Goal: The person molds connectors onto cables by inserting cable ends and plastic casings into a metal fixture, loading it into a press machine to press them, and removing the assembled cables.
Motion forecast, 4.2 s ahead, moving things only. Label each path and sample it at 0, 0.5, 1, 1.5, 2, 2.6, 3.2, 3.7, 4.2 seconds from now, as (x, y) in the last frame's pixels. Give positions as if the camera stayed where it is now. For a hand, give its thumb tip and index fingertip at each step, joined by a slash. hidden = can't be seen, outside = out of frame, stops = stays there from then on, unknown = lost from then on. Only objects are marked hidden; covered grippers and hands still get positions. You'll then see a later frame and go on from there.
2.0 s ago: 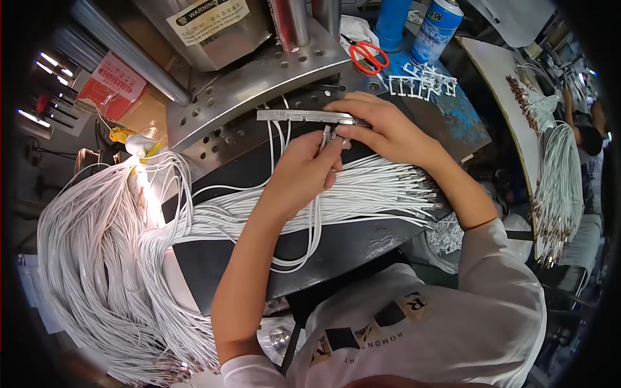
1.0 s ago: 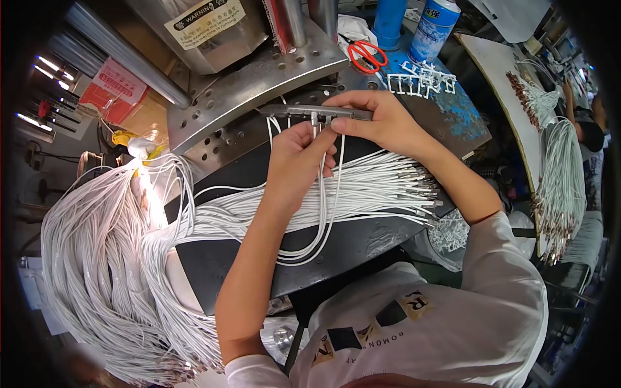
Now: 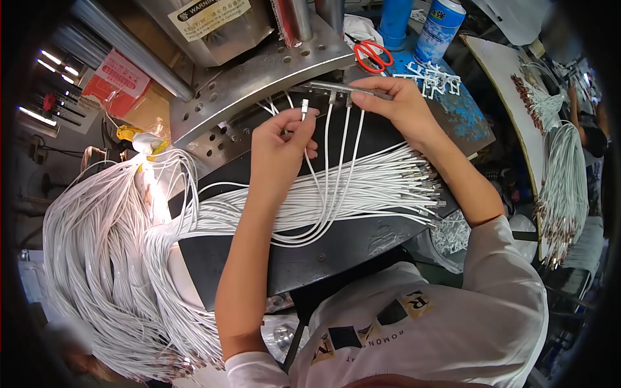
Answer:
metal fixture bar: (338, 89) (332, 103) (345, 130) (345, 130) (345, 130) (346, 129) (342, 129) (350, 123) (340, 123)
metal fixture bar: hidden hidden hidden hidden (294, 101) (310, 109) stops
white plastic molding runner: hidden hidden hidden hidden (291, 93) (304, 99) stops
bunch of four white cables: (275, 107) (275, 107) (288, 132) (278, 133) hidden hidden hidden hidden hidden
bunch of four white cables: (333, 175) (340, 178) (352, 181) (352, 181) (352, 181) (357, 184) (353, 186) (358, 191) (356, 186)
left hand: (313, 119)/(317, 116) (322, 119)/(327, 124) (286, 99)/(292, 103) (280, 106)/(289, 118) (147, 176)/(139, 179) (366, 177)/(359, 169) (364, 179)/(364, 162) (363, 156)/(352, 157) (356, 159)/(344, 162)
right hand: (354, 100)/(348, 91) (351, 113)/(347, 99) (320, 92)/(317, 80) (282, 57)/(279, 48) (311, 78)/(311, 68) (384, 134)/(386, 118) (380, 132)/(382, 121) (379, 127)/(382, 115) (377, 122)/(381, 112)

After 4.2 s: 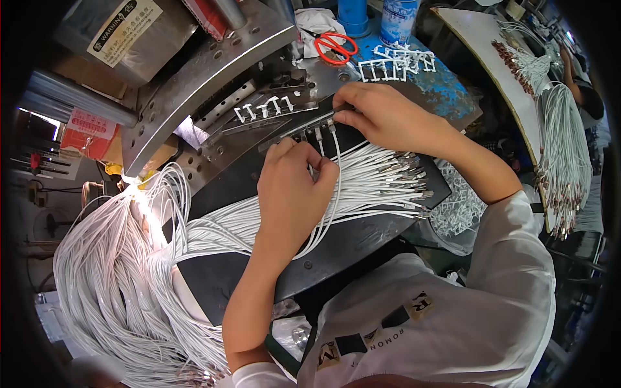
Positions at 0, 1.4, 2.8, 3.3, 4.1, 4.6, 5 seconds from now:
metal fixture bar: (272, 116) (272, 116) (272, 116) (272, 116) (300, 121) (304, 131) (298, 126)
white plastic molding runner: (264, 108) (264, 108) (264, 108) (264, 108) (303, 129) (322, 89) hidden
bunch of four white cables: (332, 189) (265, 155) (249, 142) stops
bunch of four white cables: hidden hidden hidden hidden hidden (297, 174) (330, 171)
left hand: (323, 163)/(312, 168) (245, 106)/(237, 112) (256, 306)/(258, 270) (260, 304)/(257, 268) (279, 200)/(273, 187) (277, 187)/(272, 186) (326, 194)/(325, 193)
right hand: (340, 119)/(345, 107) (242, 70)/(238, 60) (413, 210)/(367, 201) (405, 218)/(367, 204) (346, 125)/(345, 112) (335, 73)/(337, 67) (335, 125)/(342, 105)

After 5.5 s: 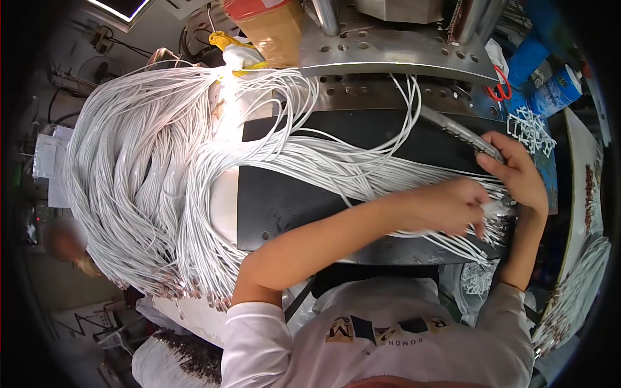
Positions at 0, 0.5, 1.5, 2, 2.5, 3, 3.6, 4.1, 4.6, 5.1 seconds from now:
metal fixture bar: (462, 134) (483, 95) (450, 108) (458, 113) (457, 114) (460, 118) (463, 112) (472, 133) (459, 140) (459, 140)
bunch of four white cables: (427, 228) (433, 191) (432, 191) (433, 191) (436, 188) (439, 185) (442, 182) (457, 188) (451, 191) (451, 191)
left hand: (480, 217)/(481, 219) (470, 154)/(468, 152) (467, 141)/(461, 148) (462, 136)/(459, 142) (461, 130)/(459, 138) (457, 135)/(455, 137) (448, 122)/(451, 125) (412, 83)/(404, 83) (414, 86)/(416, 95) (415, 91)/(415, 101)
right hand: (478, 158)/(475, 145) (487, 137)/(476, 120) (475, 124)/(461, 118) (467, 138)/(462, 117) (469, 136)/(464, 117) (472, 136)/(468, 120) (477, 131)/(473, 117) (483, 147)/(481, 131) (433, 45)/(433, 32) (425, 34)/(425, 23)

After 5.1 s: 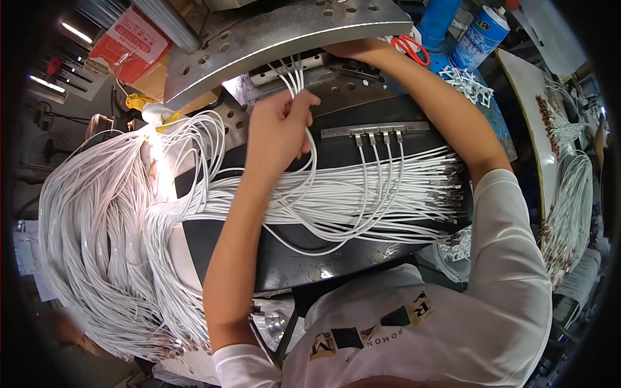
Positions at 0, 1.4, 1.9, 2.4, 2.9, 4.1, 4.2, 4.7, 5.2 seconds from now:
metal fixture bar: hidden (322, 106) (322, 106) (322, 106) (322, 106) (322, 106) (322, 106) (373, 114) (370, 116)
white plastic molding runner: hidden (323, 112) (323, 112) (323, 112) (323, 112) (323, 112) (323, 112) (373, 125) (417, 83)
bunch of four white cables: (382, 182) (335, 145) (322, 133) (319, 127) (317, 115) stops
left hand: (309, 99)/(316, 107) (341, 99)/(328, 107) (323, 83)/(309, 82) (296, 79)/(277, 62) (296, 171)/(281, 131) (294, 287)/(289, 242) (321, 275)/(319, 221) (326, 181)/(313, 169) (325, 171)/(316, 166)
right hand: (318, 32)/(315, 20) (333, 41)/(329, 29) (326, 33)/(318, 23) (307, 80)/(294, 58) (378, 149)/(363, 114) (423, 238)/(413, 203) (409, 191)/(403, 154) (388, 125)/(388, 115) (422, 82)/(431, 74)

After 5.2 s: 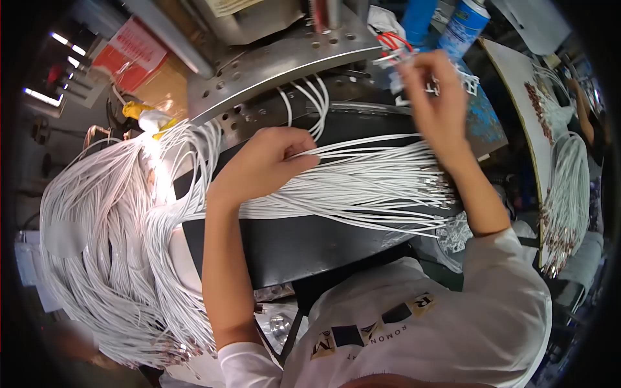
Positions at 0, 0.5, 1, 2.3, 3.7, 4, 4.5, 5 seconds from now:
metal fixture bar: (357, 108) (359, 106) (355, 113) (335, 95) (352, 95) (360, 87) (367, 99) (355, 123)
bunch of four white cables: (314, 112) (314, 112) (314, 112) (314, 112) (314, 112) (314, 112) (314, 112) (304, 119)
bunch of four white cables: (340, 145) (376, 187) (350, 201) (344, 182) (353, 169) (358, 160) (368, 162) (375, 171)
left hand: (317, 162)/(309, 159) (386, 195)/(381, 201) (392, 169)/(397, 170) (368, 124)/(370, 134) (352, 114)/(357, 122) (340, 106)/(347, 110) (336, 114)/(331, 114) (304, 88)/(310, 95)
right hand: (404, 71)/(412, 63) (386, 117)/(394, 104) (390, 135)/(381, 127) (364, 101)/(350, 100) (369, 109)/(362, 98) (376, 102)/(369, 91) (387, 112)/(382, 97) (381, 127)/(379, 118)

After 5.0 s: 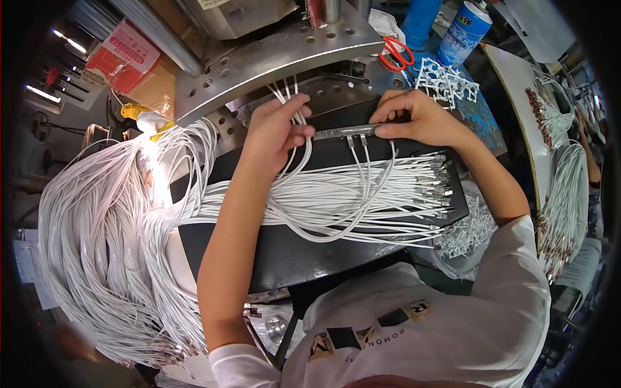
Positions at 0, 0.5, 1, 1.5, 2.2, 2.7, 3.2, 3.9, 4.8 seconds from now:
metal fixture bar: (351, 131) (366, 130) (366, 130) (366, 130) (376, 126) (359, 122) (354, 123) (329, 81) hidden
metal fixture bar: hidden hidden hidden (303, 99) (324, 103) (324, 103) (324, 103) (324, 103) hidden
white plastic molding runner: hidden hidden hidden (316, 97) (322, 110) stops
bunch of four white cables: (300, 126) (298, 128) (280, 130) hidden hidden hidden hidden hidden hidden
bunch of four white cables: (371, 179) (371, 177) (371, 177) (371, 177) (378, 179) (368, 180) (365, 184) (336, 136) (309, 134)
left hand: (300, 95)/(306, 101) (300, 101)/(306, 110) (284, 108)/(290, 115) (230, 169)/(220, 159) (378, 159)/(366, 160) (367, 154)/(355, 157) (365, 160)/(353, 162) (360, 160)/(349, 162) (286, 90)/(266, 70)
right hand: (378, 135)/(375, 126) (310, 45)/(309, 31) (301, 39)/(299, 28) (338, 88)/(346, 78) (400, 133)/(405, 122) (392, 125)/(397, 114) (391, 128)/(393, 117) (358, 79)/(361, 70) (295, 88)/(287, 70)

